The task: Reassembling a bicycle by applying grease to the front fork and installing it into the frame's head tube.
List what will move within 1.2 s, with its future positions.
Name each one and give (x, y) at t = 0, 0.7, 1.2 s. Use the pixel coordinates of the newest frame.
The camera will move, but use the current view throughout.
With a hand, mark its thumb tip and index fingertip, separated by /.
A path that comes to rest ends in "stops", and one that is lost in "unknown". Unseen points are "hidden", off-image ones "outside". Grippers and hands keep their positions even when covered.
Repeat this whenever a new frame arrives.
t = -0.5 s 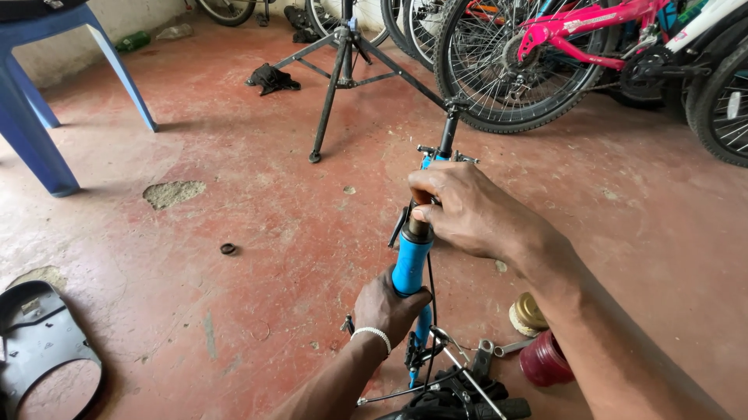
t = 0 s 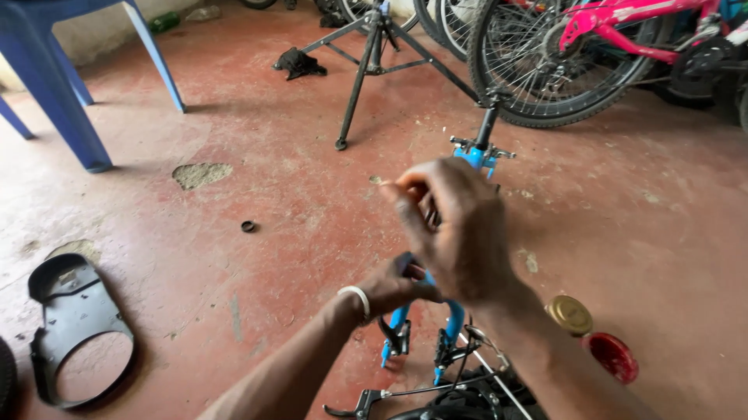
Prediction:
blue bicycle frame: (450, 239) (420, 235) (420, 235)
blue front fork: (428, 292) (408, 287) (408, 287)
left hand: (438, 297)/(429, 277) (305, 368)/(292, 297) (276, 410)/(269, 339)
right hand: (388, 189)/(405, 193) (296, 312)/(291, 294) (293, 375)/(285, 329)

